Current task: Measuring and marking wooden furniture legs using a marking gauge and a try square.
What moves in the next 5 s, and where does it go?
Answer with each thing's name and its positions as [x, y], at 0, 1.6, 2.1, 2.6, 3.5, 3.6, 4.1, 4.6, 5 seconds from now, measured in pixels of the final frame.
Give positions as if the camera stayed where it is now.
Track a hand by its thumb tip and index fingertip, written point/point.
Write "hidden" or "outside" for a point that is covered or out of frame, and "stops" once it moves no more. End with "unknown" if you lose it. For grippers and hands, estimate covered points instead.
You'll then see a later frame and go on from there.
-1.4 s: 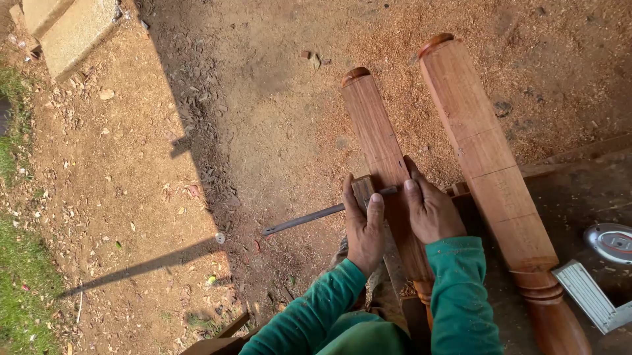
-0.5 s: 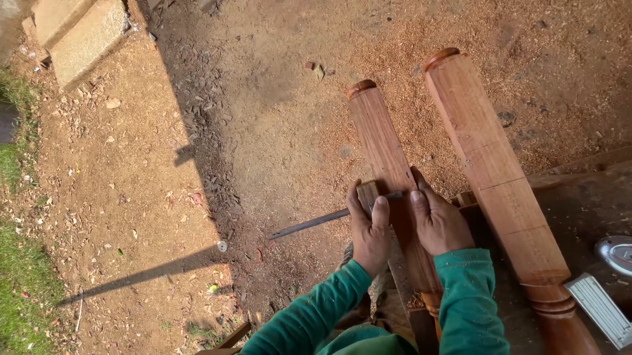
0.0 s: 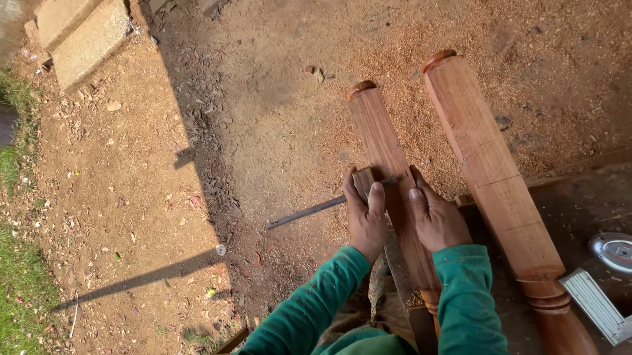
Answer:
wooden marking gauge with dark rod: [362, 187] [237, 266] [220, 162] [269, 41] outside outside [538, 108] [544, 111] [545, 118]
left hand: [379, 182]/[356, 164] [238, 250]/[232, 254] [222, 152]/[219, 154] [263, 27]/[280, 32] outside outside [518, 110]/[555, 134] [530, 109]/[569, 142] [535, 117]/[569, 146]
right hand: [411, 191]/[413, 175] [384, 210]/[428, 178] [263, 187]/[279, 173] [340, 213]/[358, 224] [343, 165]/[360, 171] [345, 120]/[369, 127] [466, 87]/[443, 121] [483, 109]/[456, 129] [496, 104]/[464, 125]

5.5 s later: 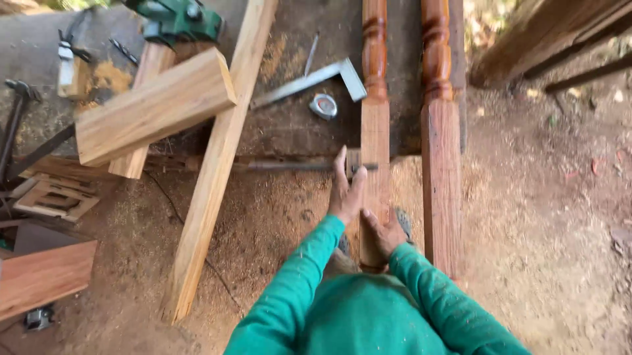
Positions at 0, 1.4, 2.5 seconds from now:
wooden marking gauge with dark rod: [353, 164] [352, 181] [306, 227]
left hand: [362, 168]/[344, 147] [364, 182]/[346, 164] [315, 224]/[294, 211]
right hand: [363, 213]/[385, 209] [363, 212]/[379, 208] [406, 186]/[399, 184]

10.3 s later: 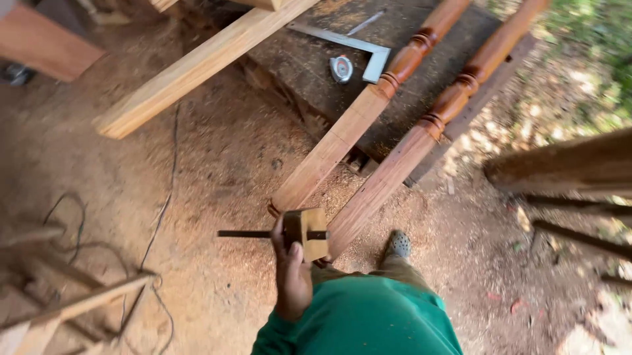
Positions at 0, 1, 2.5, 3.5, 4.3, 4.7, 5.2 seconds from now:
wooden marking gauge with dark rod: [304, 234] [363, 166] [443, 219] [439, 205] [490, 173] [491, 170] [481, 177]
left hand: [299, 244]/[288, 210] [373, 171]/[349, 167] [444, 220]/[439, 219] [436, 205]/[442, 200] [503, 176]/[483, 168] [502, 175]/[489, 165] [492, 174]/[466, 186]

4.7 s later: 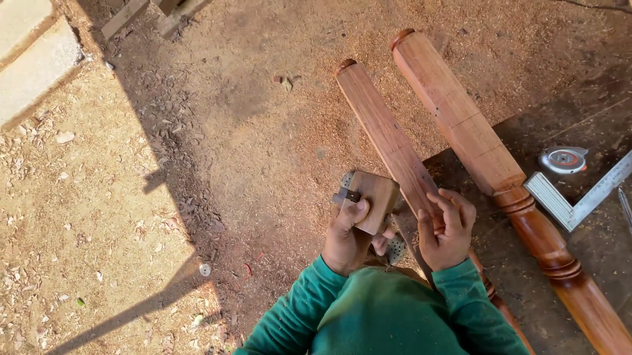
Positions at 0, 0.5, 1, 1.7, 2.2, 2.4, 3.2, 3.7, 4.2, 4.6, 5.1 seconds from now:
wooden marking gauge with dark rod: [370, 201] [365, 209] [377, 202] [366, 161] [378, 164] [377, 163] [380, 163] [348, 205] [358, 209] [358, 207] [369, 156]
left hand: [362, 203]/[375, 206] [365, 215]/[362, 196] [386, 225]/[365, 192] [371, 153]/[361, 152] [372, 140]/[375, 154] [373, 141]/[371, 151] [378, 145]/[377, 152] [347, 185]/[346, 192] [356, 195]/[355, 201] [353, 195]/[353, 194] [368, 152]/[360, 144]
right hand: [422, 212]/[427, 200] [412, 228]/[412, 206] [372, 221]/[378, 194] [401, 196]/[425, 168] [402, 201]/[432, 169] [402, 201]/[432, 169] [404, 199]/[434, 167] stops

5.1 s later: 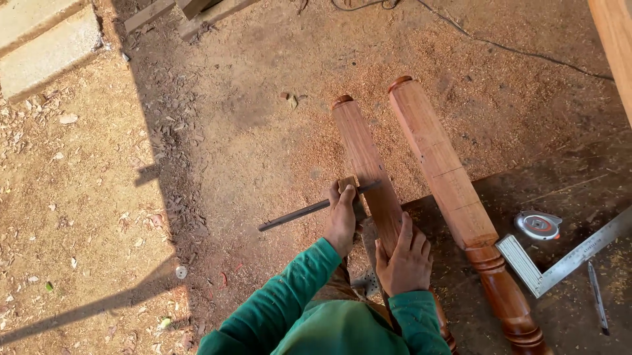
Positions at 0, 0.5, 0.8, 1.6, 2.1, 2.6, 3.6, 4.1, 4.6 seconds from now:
wooden marking gauge with dark rod: [349, 192] [355, 197] [355, 197] [350, 186] [352, 190] [318, 236] [307, 247] [284, 252] [277, 260]
metal try square: [555, 273] [555, 273] [555, 273] [555, 273] [555, 273] [555, 273] [570, 269] [586, 305] [435, 258]
left hand: [348, 189]/[343, 178] [354, 188]/[353, 182] [354, 189]/[350, 183] [353, 185]/[341, 174] [354, 192]/[342, 177] [319, 223]/[310, 222] [302, 239]/[302, 232] [279, 246]/[280, 238] [269, 250]/[272, 242]
right hand: [381, 242]/[410, 213] [380, 241]/[413, 215] [380, 241]/[412, 215] [380, 243]/[412, 216] [379, 244]/[411, 215] [378, 241]/[410, 215] [558, 275]/[587, 288] [575, 288]/[580, 296] [426, 266]/[428, 245]

